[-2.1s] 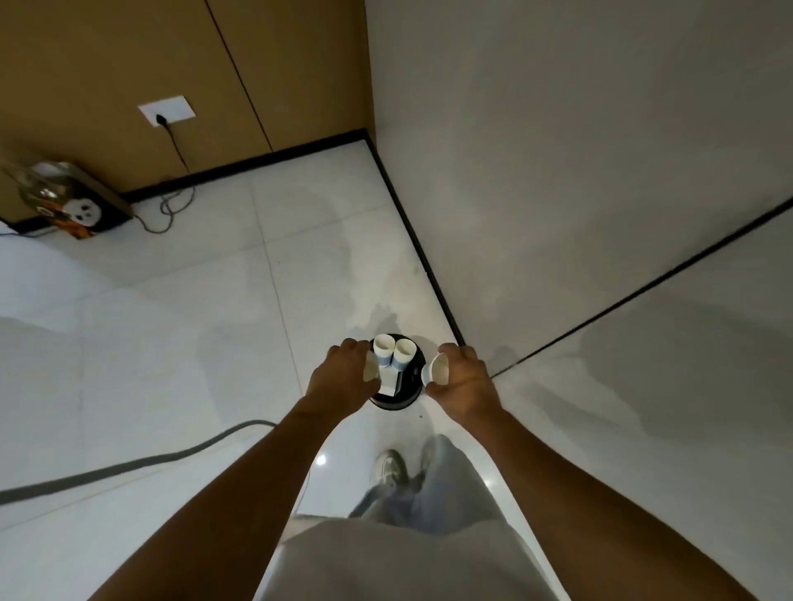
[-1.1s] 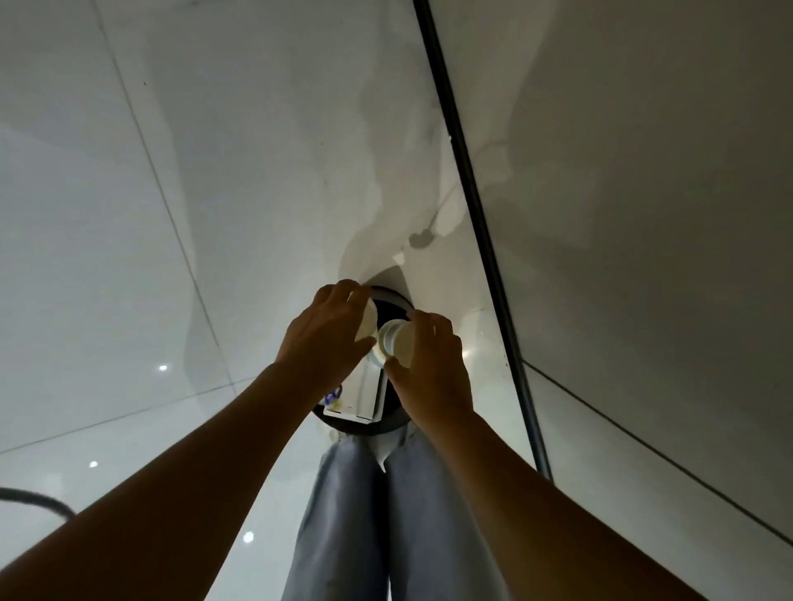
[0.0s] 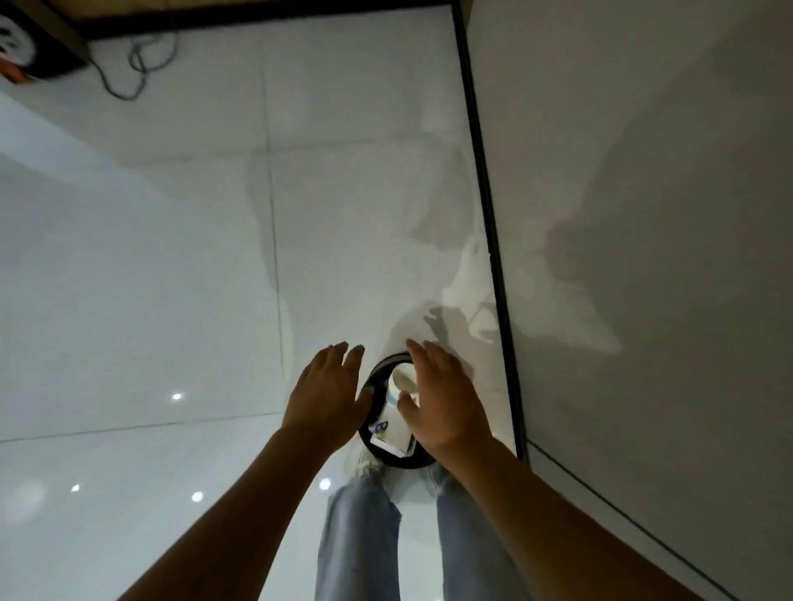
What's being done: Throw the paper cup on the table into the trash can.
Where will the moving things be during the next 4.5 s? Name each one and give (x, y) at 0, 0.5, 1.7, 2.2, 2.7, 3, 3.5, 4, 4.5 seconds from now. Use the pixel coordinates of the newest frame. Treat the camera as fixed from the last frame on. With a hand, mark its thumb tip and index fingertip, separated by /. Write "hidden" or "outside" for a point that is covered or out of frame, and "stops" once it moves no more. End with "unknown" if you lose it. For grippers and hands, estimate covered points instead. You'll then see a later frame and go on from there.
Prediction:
left hand: (375, 381)/(360, 335) outside unknown
right hand: (396, 387)/(407, 333) outside unknown

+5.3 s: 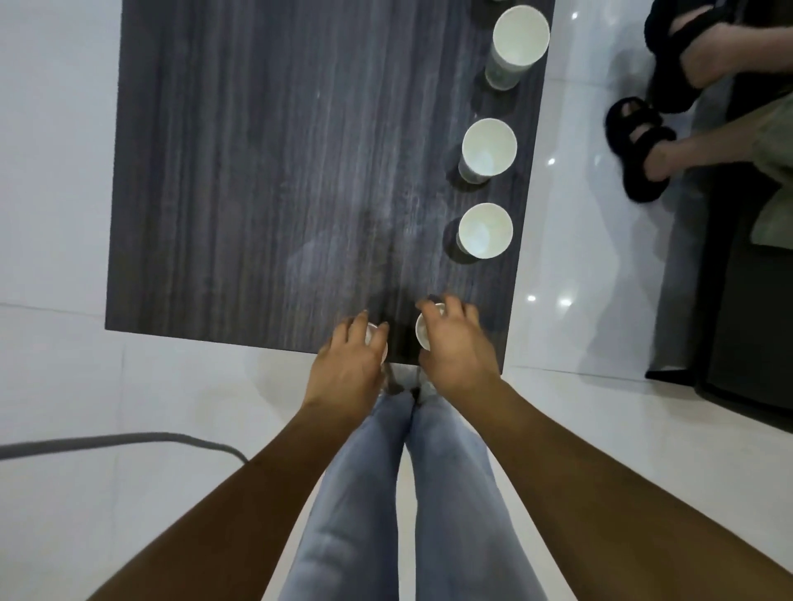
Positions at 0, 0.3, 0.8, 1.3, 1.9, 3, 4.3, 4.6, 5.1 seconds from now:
white paper cup: (374, 341) (345, 363) (14, 481) outside outside outside outside outside outside
white paper cup: (429, 327) (400, 347) (91, 435) outside outside outside outside outside outside
left hand: (382, 363)/(383, 311) (351, 379)/(345, 325) (14, 539)/outside outside outside outside outside outside outside
right hand: (429, 348)/(422, 298) (395, 367)/(389, 309) (91, 497)/outside outside outside outside outside outside outside

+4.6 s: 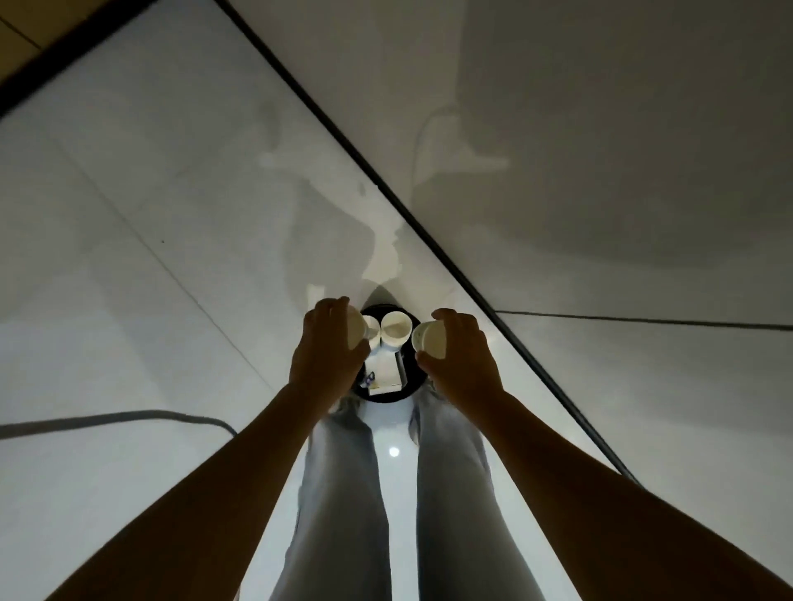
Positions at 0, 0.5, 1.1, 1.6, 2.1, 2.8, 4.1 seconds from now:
white paper cup: (356, 328) (369, 324) (373, 328) (362, 383) outside hidden hidden
white paper cup: (429, 340) (393, 322) (390, 331) (379, 331) (379, 331) hidden hidden
left hand: (366, 336)/(343, 295) (372, 327)/(354, 298) (382, 337)/(364, 305) (289, 335)/(260, 302) outside outside outside
right hand: (417, 350)/(436, 310) (389, 330)/(397, 301) (382, 342)/(383, 304) (310, 338)/(294, 289) outside outside outside

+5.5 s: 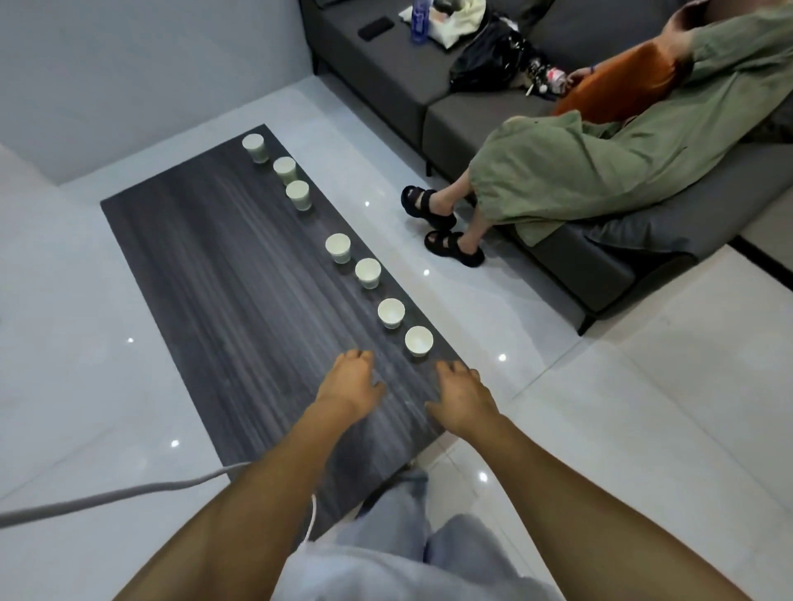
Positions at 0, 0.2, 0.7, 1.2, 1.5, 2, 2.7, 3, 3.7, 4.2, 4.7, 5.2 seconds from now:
white paper cup: (392, 313) (392, 313) (392, 313) (388, 336) (368, 350) (309, 393) outside outside hidden hidden hidden hidden
white and green paper cup: (419, 342) (419, 342) (419, 342) (416, 350) (406, 345) (339, 356) outside outside hidden hidden hidden hidden
left hand: (383, 379)/(370, 351) (389, 337)/(378, 316) (399, 320)/(399, 292) (389, 343)/(397, 322) (368, 358)/(369, 332) (323, 395)/(292, 370) outside outside unknown
right hand: (427, 399)/(436, 366) (425, 358)/(431, 330) (411, 348)/(418, 317) (409, 359)/(411, 332) (399, 355)/(399, 326) (343, 372)/(322, 336) outside outside unknown

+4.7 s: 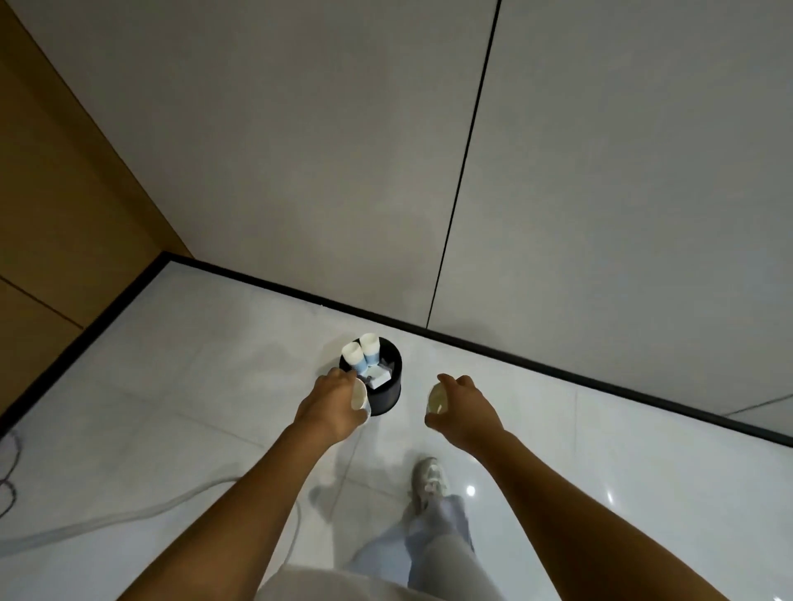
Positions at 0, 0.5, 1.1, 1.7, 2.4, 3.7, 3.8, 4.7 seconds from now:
white paper cup: (359, 397) (348, 296) (332, 302) (352, 342) (347, 338) hidden hidden hidden
white and green paper cup: (437, 400) (411, 283) (372, 293) (367, 336) (361, 335) hidden hidden hidden
left hand: (369, 407)/(355, 374) (357, 298)/(335, 281) (339, 301)/(320, 295) (359, 342)/(344, 336) (354, 344)/(337, 336) (457, 507)/(446, 557) (495, 556)/outside outside
right hand: (426, 415)/(439, 372) (406, 294)/(408, 270) (368, 299)/(371, 285) (367, 339)/(362, 329) (361, 342)/(351, 325) (441, 480)/(405, 514) (469, 526)/(435, 570) outside

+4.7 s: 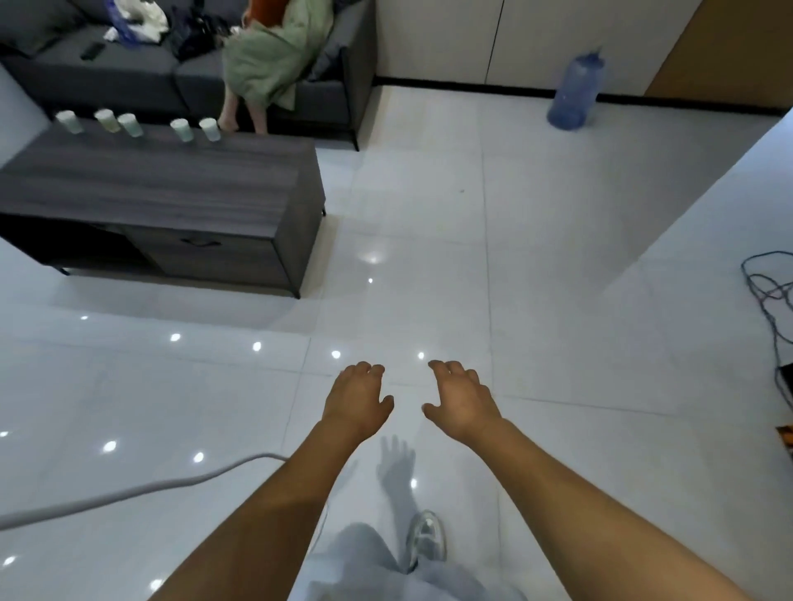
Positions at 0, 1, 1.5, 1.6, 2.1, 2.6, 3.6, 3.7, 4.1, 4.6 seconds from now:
white paper cup: (182, 129) (182, 129) (182, 129) (182, 129) (182, 129) (182, 129) (182, 129) (182, 129) (182, 129) (196, 114)
left hand: (391, 391)/(380, 363) (339, 147)/(328, 145) (327, 86)/(317, 88) (318, 80)/(310, 83) (282, 49)/(270, 54) (254, 29)/(243, 38) (189, 82)/(188, 93) (192, 92)/(189, 103) (210, 118)/(199, 128) (207, 115)/(199, 124)
right hand: (424, 400)/(433, 359) (369, 151)/(369, 138) (351, 83)/(347, 74) (341, 75)/(337, 67) (299, 42)/(290, 36) (268, 27)/(253, 26) (178, 73)/(163, 79) (177, 85)/(161, 91) (193, 123)/(174, 133) (200, 111)/(186, 118)

